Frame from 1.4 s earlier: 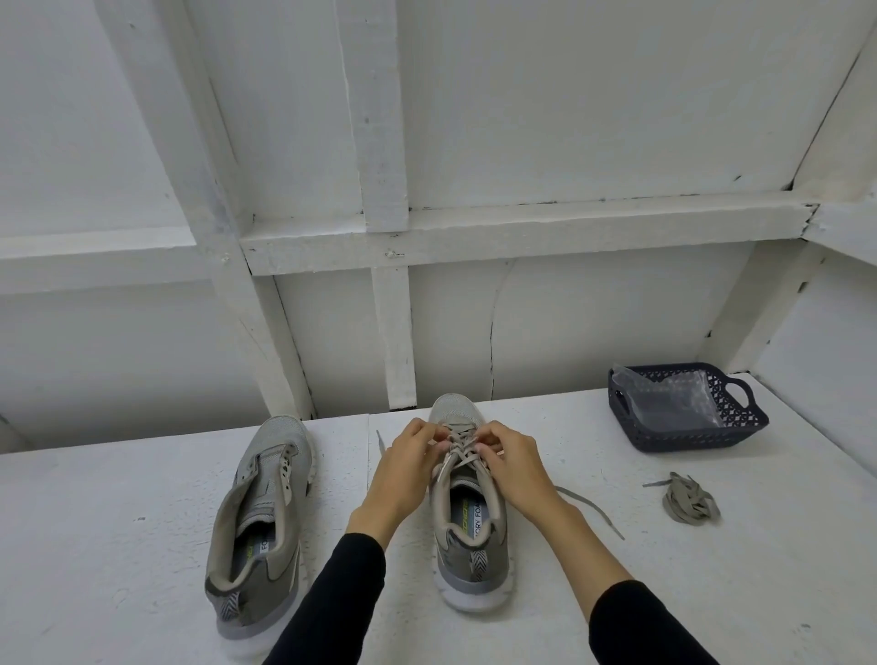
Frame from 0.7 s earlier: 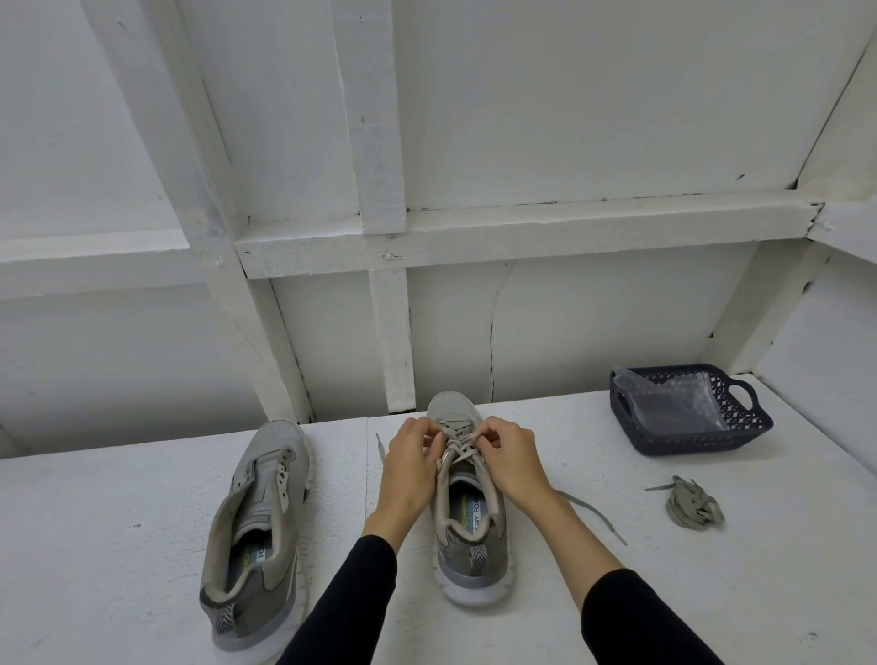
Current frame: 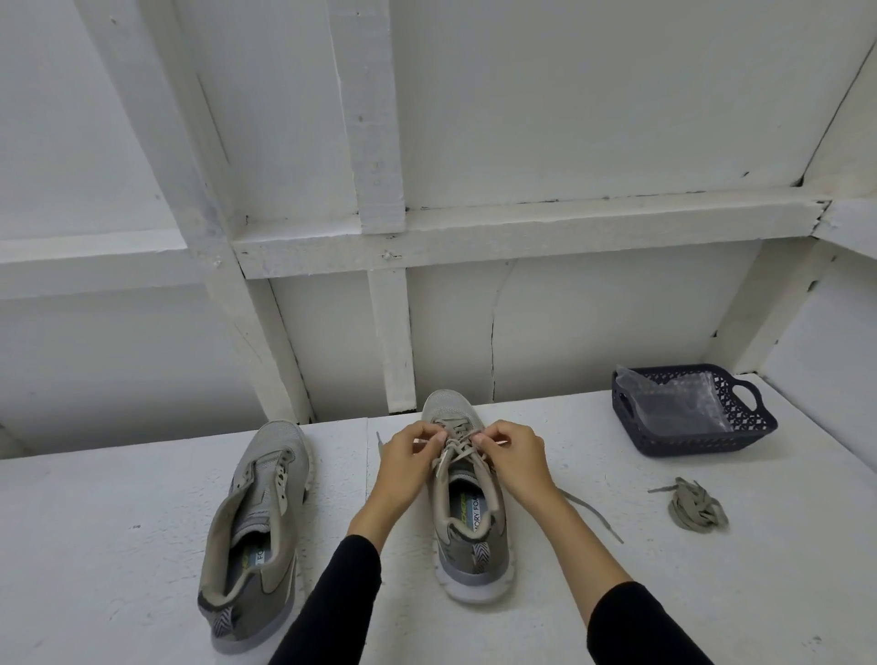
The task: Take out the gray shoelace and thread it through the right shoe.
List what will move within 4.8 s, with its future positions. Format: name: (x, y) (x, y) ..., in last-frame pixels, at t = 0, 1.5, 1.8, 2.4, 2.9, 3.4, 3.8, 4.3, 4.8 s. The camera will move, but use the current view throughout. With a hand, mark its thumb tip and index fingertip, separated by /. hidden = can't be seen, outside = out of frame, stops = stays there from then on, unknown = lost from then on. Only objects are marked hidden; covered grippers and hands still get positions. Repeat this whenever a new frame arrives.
left hand: (443, 431)/(449, 440) (441, 433)/(446, 440) (441, 437)/(446, 441) (435, 433)/(438, 444) (437, 433)/(441, 446) (429, 430)/(431, 445) (439, 439)/(450, 442) (444, 437)/(449, 444) (438, 438)/(443, 444)
right hand: (476, 435)/(474, 442) (483, 432)/(475, 440) (476, 437)/(469, 441) (487, 432)/(478, 439) (486, 429)/(481, 449) (498, 430)/(489, 446) (479, 443)/(464, 441) (485, 441)/(471, 450) (485, 435)/(476, 446)

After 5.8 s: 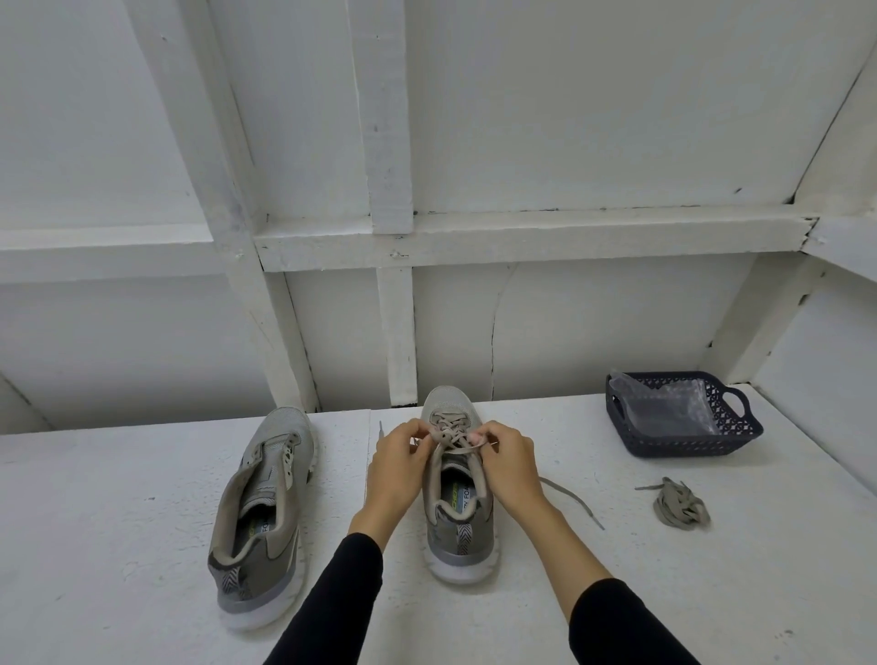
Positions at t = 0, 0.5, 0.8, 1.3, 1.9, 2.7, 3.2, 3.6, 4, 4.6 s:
gray shoelace: (452, 433) (455, 436) (458, 436) (454, 435) (452, 435) (470, 440) (457, 430) stops
left hand: (434, 429)/(441, 438) (426, 430)/(428, 447) (437, 436)/(432, 468) (378, 420)/(397, 429) (379, 427)/(398, 438) (462, 471)/(452, 458) (454, 454)/(445, 457) (452, 442)/(446, 435) (456, 448)/(448, 445) (457, 454)/(447, 449)
right hand: (475, 433)/(466, 439) (491, 438)/(479, 439) (490, 449)/(487, 462) (526, 429)/(519, 431) (525, 439)/(514, 444) (485, 457)/(482, 461) (483, 456)/(484, 468) (481, 450)/(482, 456) (465, 456)/(469, 444) (474, 455)/(479, 454)

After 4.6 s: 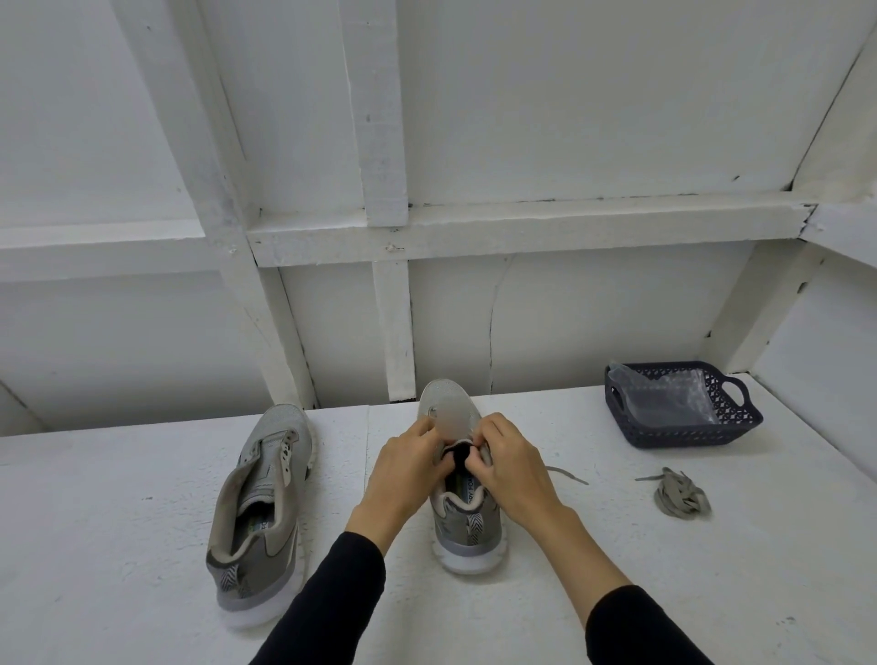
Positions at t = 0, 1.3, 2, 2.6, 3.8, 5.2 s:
left hand: (457, 448)/(446, 443) (425, 434)/(413, 465) (459, 465)/(448, 448) (450, 441)/(441, 444) (414, 342)/(428, 361) (440, 395)/(442, 392)
right hand: (473, 448)/(478, 447) (486, 446)/(479, 453) (471, 444)/(472, 440) (475, 444)/(476, 452) (507, 335)/(487, 341) (500, 420)/(492, 429)

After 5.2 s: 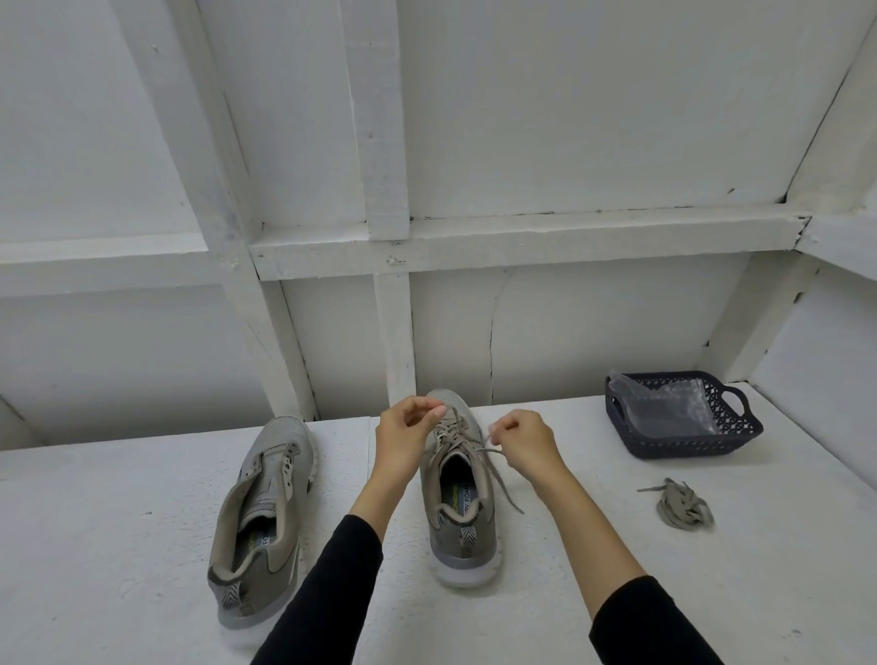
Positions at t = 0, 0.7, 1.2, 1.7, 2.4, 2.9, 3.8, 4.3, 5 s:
left hand: (442, 408)/(443, 404) (445, 400)/(449, 432) (451, 419)/(454, 414) (454, 414)/(456, 422) (345, 411)/(356, 402) (424, 435)/(436, 441) (411, 407)/(435, 413) (433, 386)/(443, 389) (444, 409)/(453, 404)
right hand: (502, 432)/(494, 442) (486, 400)/(484, 391) (480, 423)/(474, 416) (479, 424)/(485, 410) (508, 420)/(505, 428) (478, 452)/(472, 455) (496, 404)/(483, 404) (475, 398)/(468, 395) (481, 417)/(484, 413)

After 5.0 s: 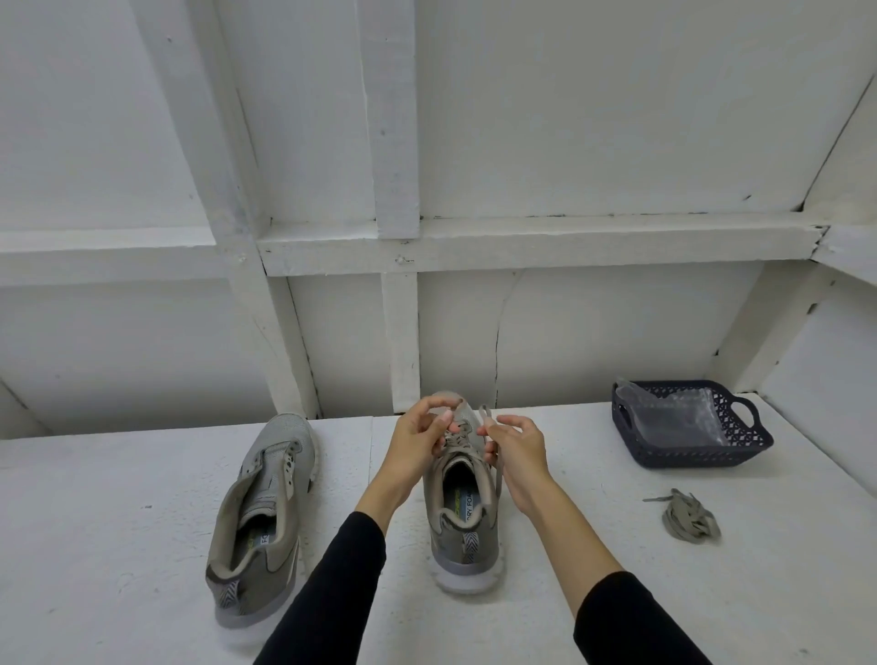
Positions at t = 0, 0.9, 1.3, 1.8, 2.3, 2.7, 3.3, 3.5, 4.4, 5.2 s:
gray sneaker: (462, 496) (462, 496) (462, 496) (462, 496) (462, 496) (464, 492) (584, 471) (592, 472) (576, 474) (576, 474)
gray sneaker: (260, 522) (260, 522) (260, 522) (260, 522) (260, 522) (260, 522) (260, 522) (260, 522) (265, 513) (469, 511)
gray shoelace: (463, 431) (466, 439) (458, 435) (459, 436) (456, 446) (561, 424) stops
gray shoelace: (689, 518) (689, 518) (689, 518) (689, 518) (689, 518) (689, 518) (689, 518) (691, 504) (553, 448) (553, 447)
left hand: (450, 411)/(459, 407) (464, 423)/(455, 421) (440, 429)/(450, 416) (440, 420)/(450, 425) (409, 458)/(412, 446) (423, 459)/(433, 453) (569, 457)/(546, 434) (570, 457)/(553, 436) (296, 496)/(286, 471) (503, 452)/(489, 432)
right hand: (486, 420)/(490, 417) (476, 419)/(468, 420) (473, 426)/(467, 422) (473, 420)/(467, 415) (528, 448)/(522, 449) (494, 480)/(477, 462) (629, 476)/(611, 459) (666, 513)/(665, 487) (560, 481)/(546, 464) (558, 451)/(548, 439)

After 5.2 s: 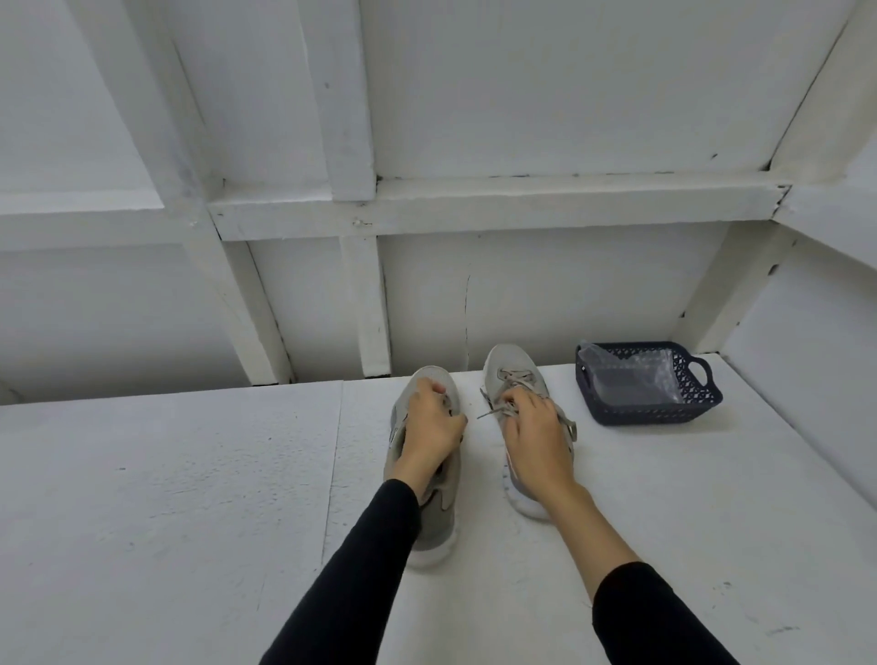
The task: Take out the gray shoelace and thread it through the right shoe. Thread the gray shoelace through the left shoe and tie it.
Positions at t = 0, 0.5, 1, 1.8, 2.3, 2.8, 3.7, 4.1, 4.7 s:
gray sneaker: (426, 466) (426, 466) (400, 472) stops
gray shoelace: (507, 406) (511, 405) (480, 382) (498, 361) (501, 362) (492, 366) (472, 381) (468, 376) (465, 385)
left hand: (461, 411)/(448, 393) (423, 425)/(427, 399) (383, 420)/(397, 400) (467, 383)/(472, 391) (479, 382)/(483, 381) (474, 381)/(484, 380) (346, 336)/(367, 336) (331, 338)/(350, 335) (424, 336)/(440, 346)
right hand: (513, 410)/(504, 399) (511, 402)/(502, 391) (469, 377)/(468, 369) (493, 348)/(490, 344) (497, 345)/(493, 342) (487, 351)/(481, 349) (598, 363)/(577, 372) (596, 375)/(600, 350) (522, 374)/(516, 375)

